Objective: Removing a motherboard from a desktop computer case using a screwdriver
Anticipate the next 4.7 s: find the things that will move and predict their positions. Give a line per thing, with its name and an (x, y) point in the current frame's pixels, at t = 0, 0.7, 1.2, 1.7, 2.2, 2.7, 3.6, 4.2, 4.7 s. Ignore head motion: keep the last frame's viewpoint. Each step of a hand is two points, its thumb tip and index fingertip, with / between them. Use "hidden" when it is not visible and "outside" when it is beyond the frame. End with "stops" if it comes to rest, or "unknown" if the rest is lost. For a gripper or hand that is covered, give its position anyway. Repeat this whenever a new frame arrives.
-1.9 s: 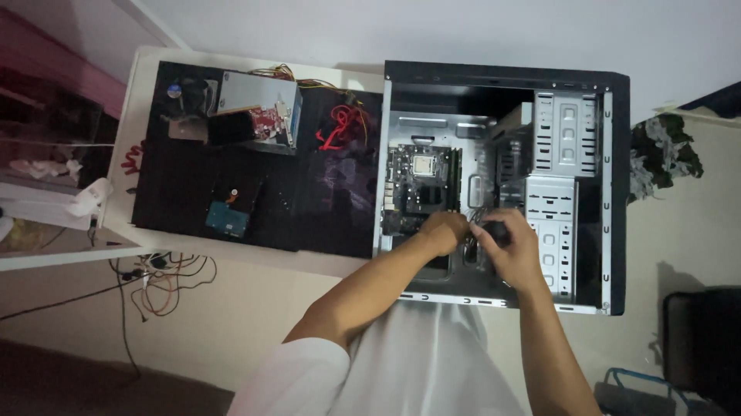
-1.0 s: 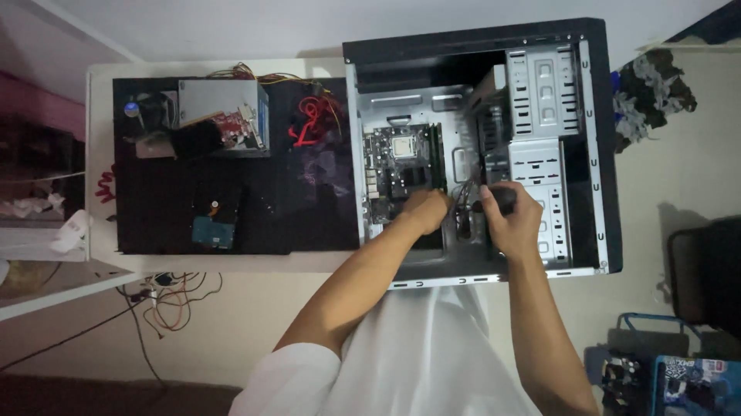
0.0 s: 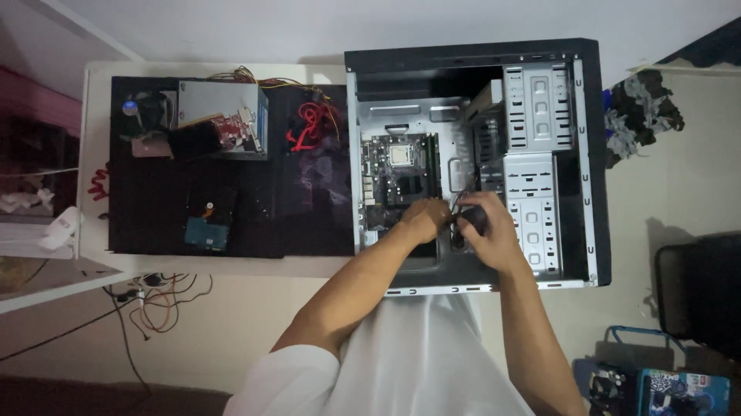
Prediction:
black-handled screwdriver: (467, 218) (472, 216) (471, 215) (468, 210) (476, 208) (481, 209) (480, 209) (479, 208) (489, 207)
left hand: (446, 213)/(444, 223) (446, 217)/(446, 221) (452, 222)/(445, 224) (446, 224)/(445, 216) (439, 223)/(442, 222) (447, 216)/(446, 221) (440, 214)/(440, 222) (444, 214)/(440, 225) (428, 223)/(427, 227)
right hand: (457, 217)/(460, 202) (456, 213)/(467, 201) (458, 212)/(468, 199) (453, 214)/(465, 195) (464, 208)/(473, 195) (472, 206)/(483, 196) (475, 202)/(489, 194) (474, 200)/(487, 195) (481, 198)/(498, 199)

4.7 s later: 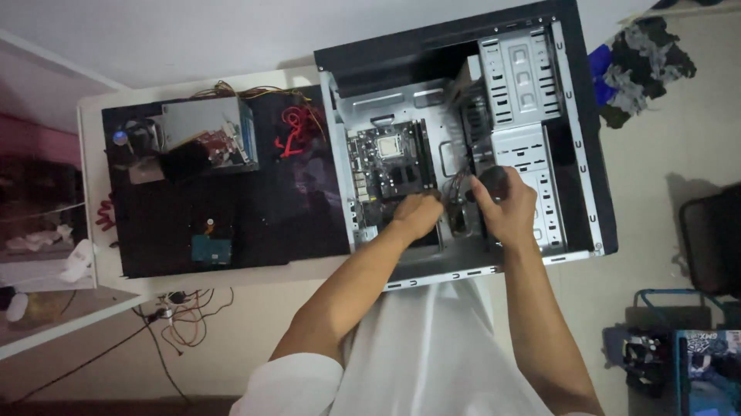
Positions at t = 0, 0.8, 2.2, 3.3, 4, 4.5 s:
black-handled screwdriver: (483, 188) (484, 186) (485, 186) (499, 176) (492, 174) (492, 175)
left hand: (429, 211)/(428, 215) (440, 208)/(437, 215) (443, 206)/(438, 213) (281, 220)/(281, 219) (271, 246)/(272, 243) (273, 247)/(271, 246)

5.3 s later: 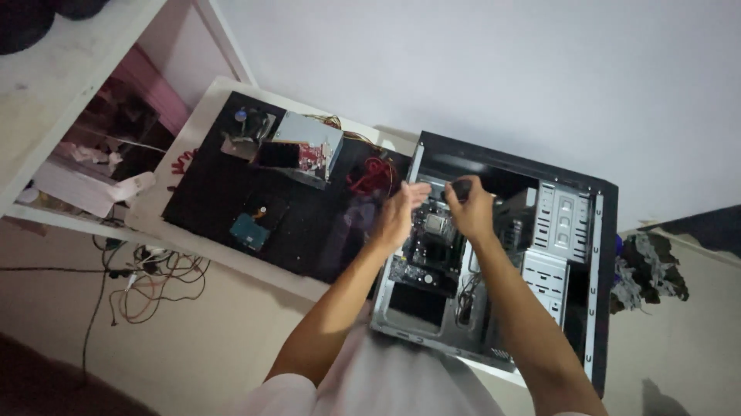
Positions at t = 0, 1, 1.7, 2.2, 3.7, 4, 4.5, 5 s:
black-handled screwdriver: (456, 191) (438, 185) (439, 185) (438, 182) (439, 186) (433, 177) stops
left hand: (403, 185)/(429, 186) (416, 213)/(405, 189) (413, 214)/(406, 188) (412, 213)/(406, 189) (417, 222)/(417, 190) (454, 211)/(441, 203) (428, 202)/(425, 192) (424, 198)/(425, 197)
right hand: (446, 187)/(459, 182) (430, 184)/(439, 177) (428, 184)/(440, 177) (427, 182)/(442, 181) (444, 190)/(439, 176) (427, 181)/(430, 169) (427, 174)/(420, 165) (425, 175)/(426, 164)

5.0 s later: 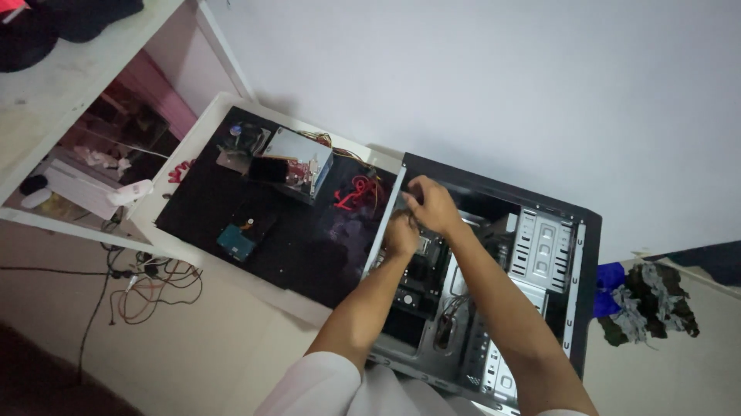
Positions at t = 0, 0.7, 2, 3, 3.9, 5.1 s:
black-handled screwdriver: (413, 196) (408, 198) (431, 206) (427, 206) (424, 210) (499, 259)
left hand: (411, 219)/(412, 218) (407, 214)/(408, 216) (414, 235)/(404, 234) (413, 237)/(402, 229) (414, 236)/(402, 228) (416, 222)/(414, 226)
right hand: (407, 198)/(410, 187) (401, 206)/(408, 193) (426, 196)/(435, 197) (423, 205)/(432, 193) (420, 211)/(424, 199) (506, 254)/(509, 254)

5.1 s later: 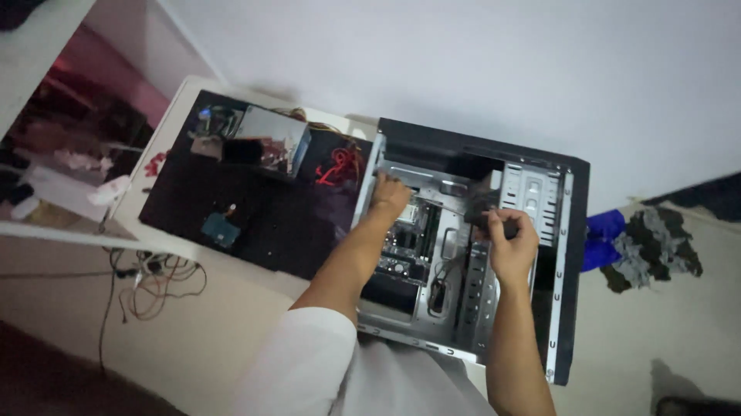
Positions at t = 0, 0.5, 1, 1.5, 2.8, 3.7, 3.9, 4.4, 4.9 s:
black-handled screwdriver: (482, 221) (481, 218) (483, 218) (485, 220) (488, 224) (441, 230) (434, 233) (387, 249) (387, 240)
left hand: (401, 192)/(400, 196) (401, 193)/(401, 198) (400, 191)/(400, 197) (402, 194)/(401, 197) (407, 197)/(415, 188) (267, 245)/(264, 241) (273, 243)/(266, 242) (343, 292)/(337, 263) (348, 300)/(345, 266)
right hand: (488, 214)/(492, 214) (490, 212)/(498, 213) (497, 214)/(502, 215) (497, 214)/(500, 217) (498, 216)/(506, 218) (445, 223)/(460, 216) (419, 228)/(430, 216) (377, 252)/(381, 237) (383, 237)/(386, 225)

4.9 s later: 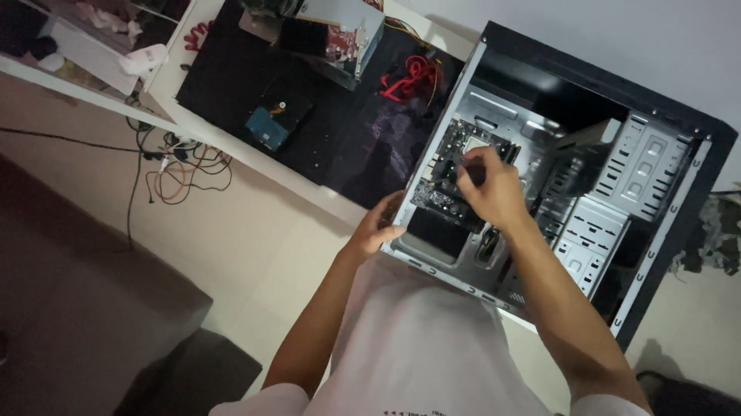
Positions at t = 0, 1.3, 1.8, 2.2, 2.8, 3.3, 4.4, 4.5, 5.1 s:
black-handled screwdriver: (465, 176) (450, 179) (440, 181) (446, 172) (434, 176) stops
left hand: (405, 232)/(403, 194) (403, 232)/(404, 194) (412, 206)/(403, 165) (426, 199)/(430, 157) (437, 191)/(437, 163) (435, 193)/(433, 170) (439, 195)/(439, 167) (440, 195)/(435, 169) (437, 192)/(442, 170)
right hand: (461, 172)/(468, 159) (437, 173)/(461, 172) (434, 183)/(447, 176) (450, 182)/(458, 167) (436, 177)/(441, 162) (431, 196)/(439, 167) (436, 189)/(437, 170) (431, 198)/(432, 165) (427, 189)/(447, 180)

